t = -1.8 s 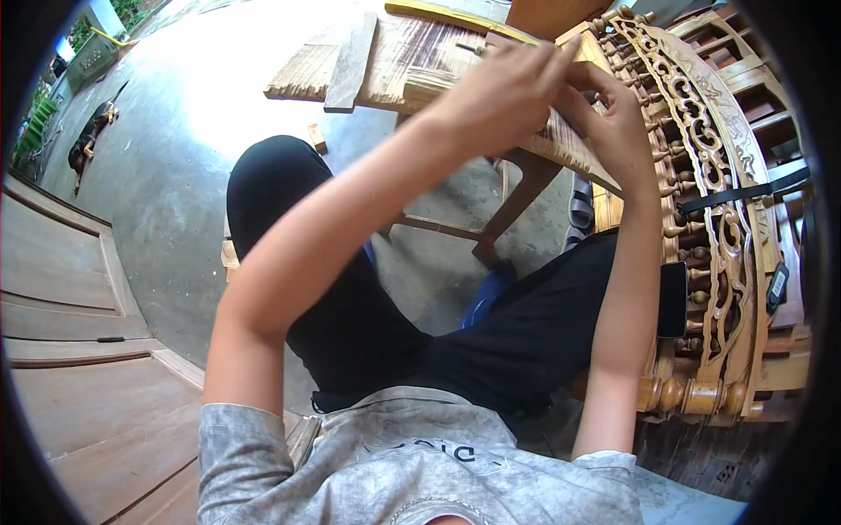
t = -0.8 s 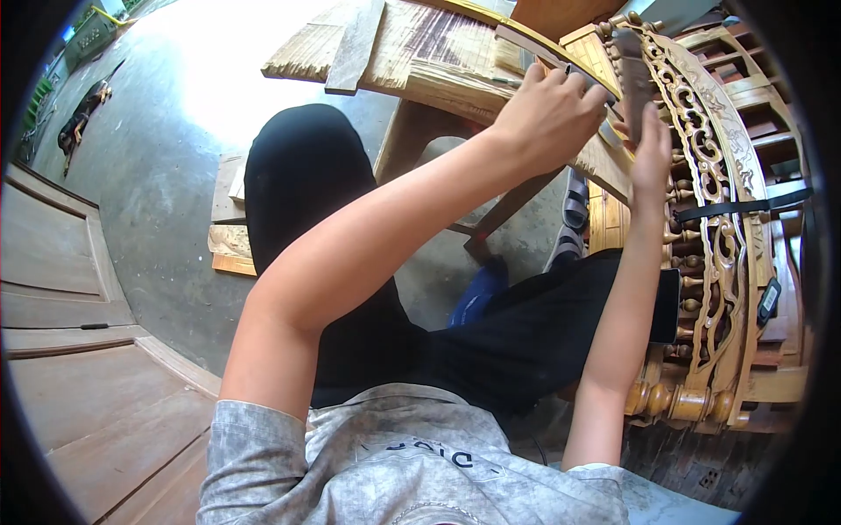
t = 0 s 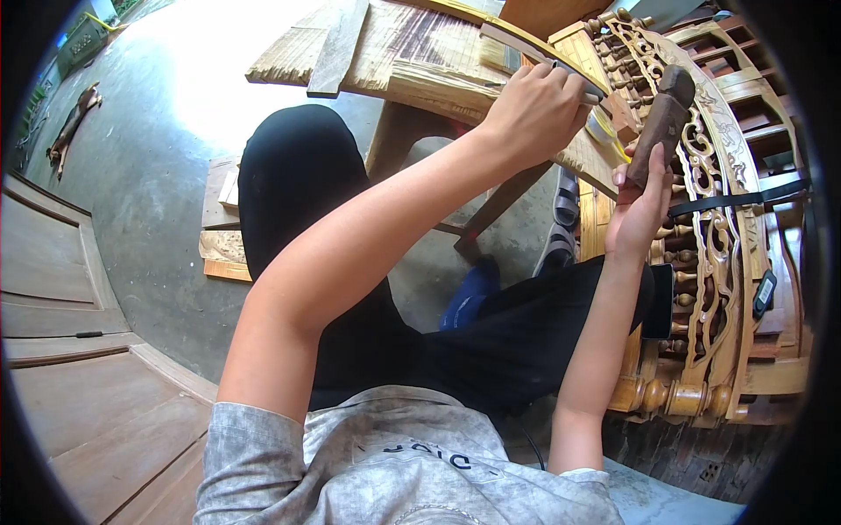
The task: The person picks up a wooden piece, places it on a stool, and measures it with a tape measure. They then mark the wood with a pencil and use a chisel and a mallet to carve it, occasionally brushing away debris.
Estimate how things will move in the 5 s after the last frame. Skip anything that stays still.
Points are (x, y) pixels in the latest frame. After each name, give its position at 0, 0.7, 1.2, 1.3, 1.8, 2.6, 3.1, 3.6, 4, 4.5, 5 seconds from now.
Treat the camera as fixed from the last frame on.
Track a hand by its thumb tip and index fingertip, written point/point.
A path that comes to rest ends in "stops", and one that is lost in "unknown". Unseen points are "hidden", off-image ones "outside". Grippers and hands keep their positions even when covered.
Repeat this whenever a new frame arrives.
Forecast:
dark brown wooden mallet: (658, 131) (654, 133) (715, 193) (686, 171) (604, 130) (621, 149) (589, 129) (567, 128) (590, 132) (592, 131) (618, 156)
slim metal chisel: hidden (544, 91) (529, 87) (528, 84) (531, 79) (511, 80) (500, 79) (493, 73) (497, 72) (517, 84) (532, 94)
left hand: (585, 107)/(571, 92) (573, 106)/(558, 87) (569, 94)/(554, 82) (569, 88)/(554, 77) (559, 79)/(550, 71) (544, 83)/(539, 72) (529, 86)/(527, 72) (513, 80)/(509, 70) (522, 82)/(516, 71) (548, 103)/(556, 87) (548, 114)/(562, 99)
right hand: (660, 151)/(649, 145) (652, 156)/(647, 154) (696, 184)/(690, 178) (671, 170)/(665, 166) (608, 157)/(598, 158) (612, 155)/(593, 151) (587, 152)/(570, 158) (580, 146)/(564, 160) (602, 148)/(579, 166) (596, 154)/(580, 163) (607, 176)/(598, 175)

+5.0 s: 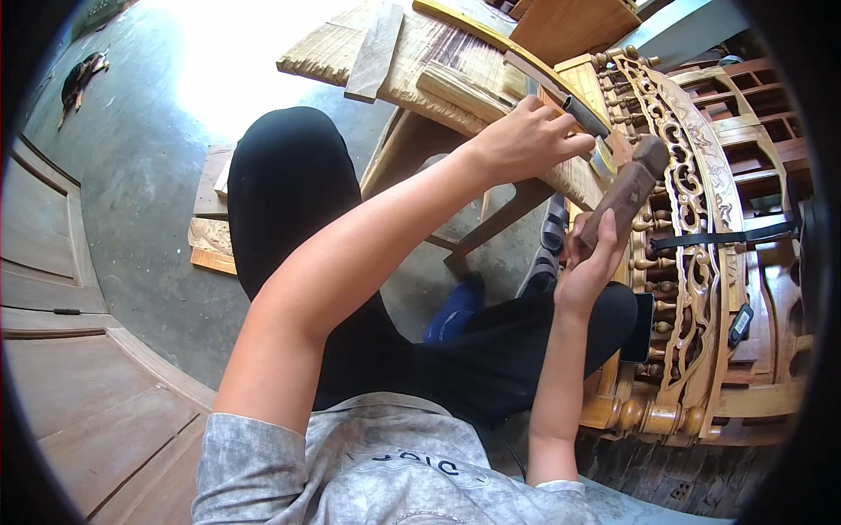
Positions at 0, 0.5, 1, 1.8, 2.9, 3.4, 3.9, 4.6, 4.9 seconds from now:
dark brown wooden mallet: (624, 196) (624, 226) (622, 247) (568, 187) (618, 147) (601, 140) (585, 135) (563, 130) (564, 133)
slim metal chisel: (552, 129) (550, 130) (549, 131) (529, 114) (612, 480) (632, 320) (618, 73) hidden hidden
left hand: (563, 149)/(579, 137) (568, 155)/(563, 130) (565, 155)/(559, 131) (553, 134)/(548, 116) (702, 489)/(712, 480) (700, 487)/(704, 472) (733, 156)/(706, 167) (414, 37)/(382, 17) (436, 43)/(423, 21)
right hand: (613, 213)/(604, 210) (596, 241)/(599, 229) (580, 236)/(588, 231) (550, 211)/(544, 207) (626, 169)/(611, 171) (609, 160)/(595, 161) (594, 160)/(590, 155) (555, 143)/(576, 117) (514, 129)/(534, 100)

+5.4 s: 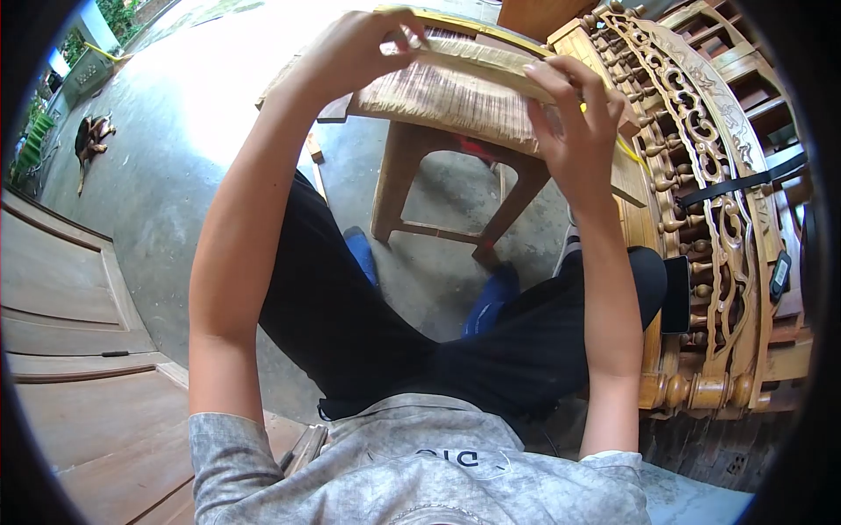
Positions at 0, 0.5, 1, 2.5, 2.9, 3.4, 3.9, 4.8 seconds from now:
rough pale wood block: (484, 64) (478, 78) (469, 84) stops
flat grey-brown wooden slat: (338, 105) (338, 105) (338, 105) hidden (350, 43) (437, 24) (543, 83) (541, 77)
yellow tape measure: hidden hidden hidden (597, 115) (598, 113) (654, 99) (644, 100) (632, 106)
left hand: (414, 56)/(421, 38) (368, 50)/(347, 34) (401, 31)/(419, 16) (413, 22)/outside (361, 58)/(322, 31) (436, 5)/(443, 10) (522, 92)/(522, 111) (523, 100)/(514, 70)
right hand: (530, 98)/(532, 72) (505, 114)/(520, 83) (584, 88)/(602, 77) (585, 119)/(604, 103) (583, 114)/(603, 101) (690, 91)/(645, 67) (684, 85)/(628, 68) (665, 88)/(607, 66)

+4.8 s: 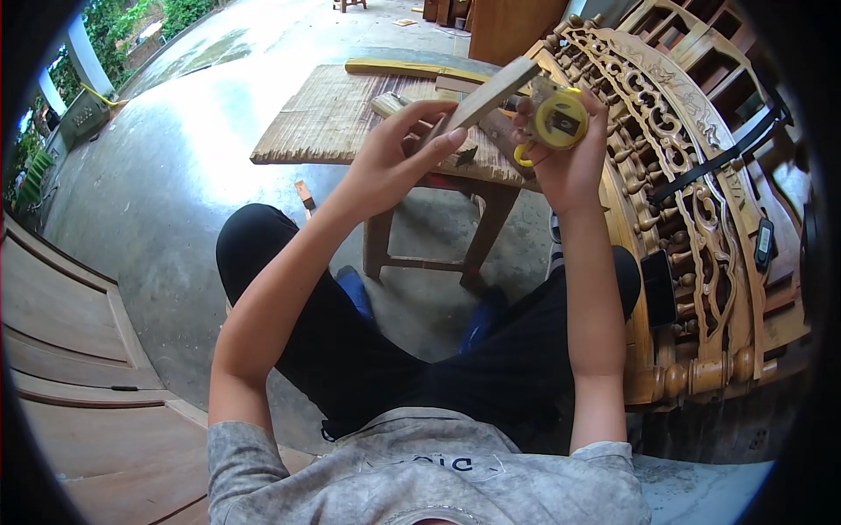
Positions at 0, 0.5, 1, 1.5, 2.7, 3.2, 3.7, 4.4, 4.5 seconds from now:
flat grey-brown wooden slat: (467, 114) (389, 59) (300, 84) (322, 77) stops
yellow tape measure: (560, 118) (452, 162) (397, 219) (415, 209) (408, 213) stops
left hand: (457, 135)/(453, 110) (383, 73)/(403, 70) (287, 66)/(320, 54) (306, 63)/(338, 51) stops
right hand: (588, 94)/(533, 88) (467, 121)/(423, 138) (396, 182)/(381, 198) (407, 175)/(402, 186) (390, 186)/(393, 188) stops

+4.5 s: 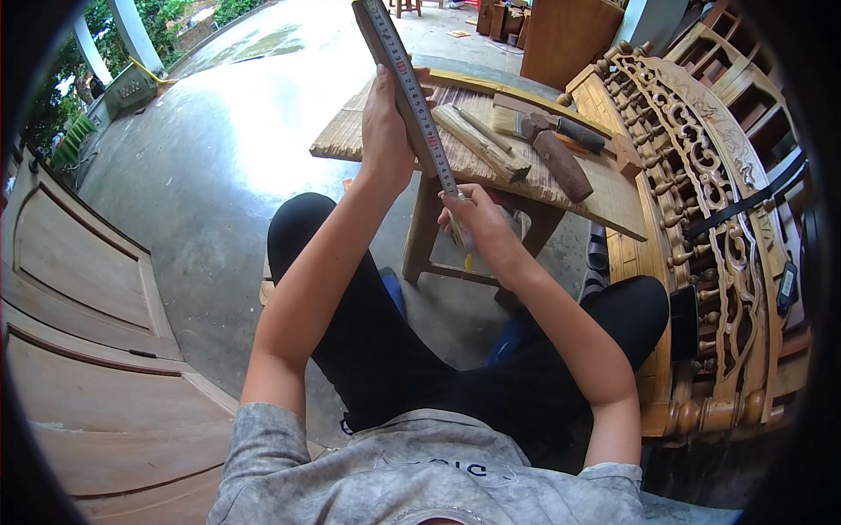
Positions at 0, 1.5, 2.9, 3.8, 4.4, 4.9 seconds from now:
flat grey-brown wooden slat: (397, 85) (402, 85) (398, 89) (400, 88) (453, 120) (492, 160)
yellow tape measure: (460, 224) (464, 222) (463, 221) (618, 171) (641, 198) (578, 196)
left hand: (381, 70)/(412, 61) (375, 64)/(421, 69) (364, 68)/(410, 76) (383, 53)/(431, 53) (449, 85)/(484, 110) (503, 137)/(508, 158)
right hand: (447, 194)/(445, 199) (455, 189)/(451, 197) (458, 191)/(450, 196) (612, 149)/(598, 128) (635, 189)/(625, 177) (572, 188)/(569, 193)

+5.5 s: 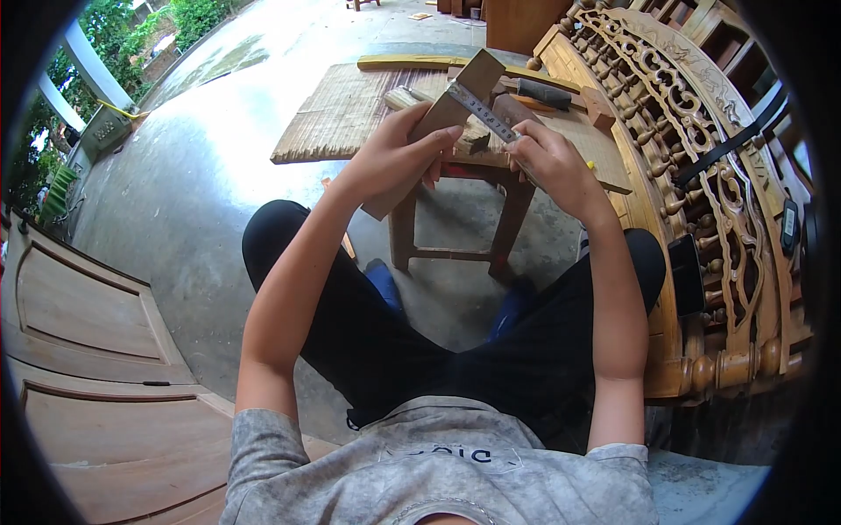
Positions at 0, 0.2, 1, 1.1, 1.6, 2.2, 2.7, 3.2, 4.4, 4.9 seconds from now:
flat grey-brown wooden slat: (438, 129) (438, 129) (430, 135) (431, 135) (430, 136) (431, 135) (423, 131) (422, 125) (405, 114) (378, 102)
yellow tape measure: (527, 154) (527, 154) (526, 155) (526, 156) (526, 156) (526, 155) (498, 167) (493, 167) (504, 161) (582, 137)
left hand: (460, 132)/(454, 137) (459, 132)/(452, 136) (423, 94)/(448, 138) (424, 94)/(448, 141) (429, 100)/(446, 139) (422, 98)/(445, 136) (395, 80)/(449, 110) (388, 74)/(452, 108) (391, 77)/(440, 98) (370, 73)/(404, 82)
right hand: (515, 159)/(511, 153) (515, 159)/(512, 153) (512, 143)/(516, 153) (512, 142)/(516, 152) (511, 142)/(514, 152) (509, 142)/(512, 153) (480, 167)/(487, 158) (478, 171)/(487, 161) (491, 161)/(494, 152) (564, 126)/(579, 114)

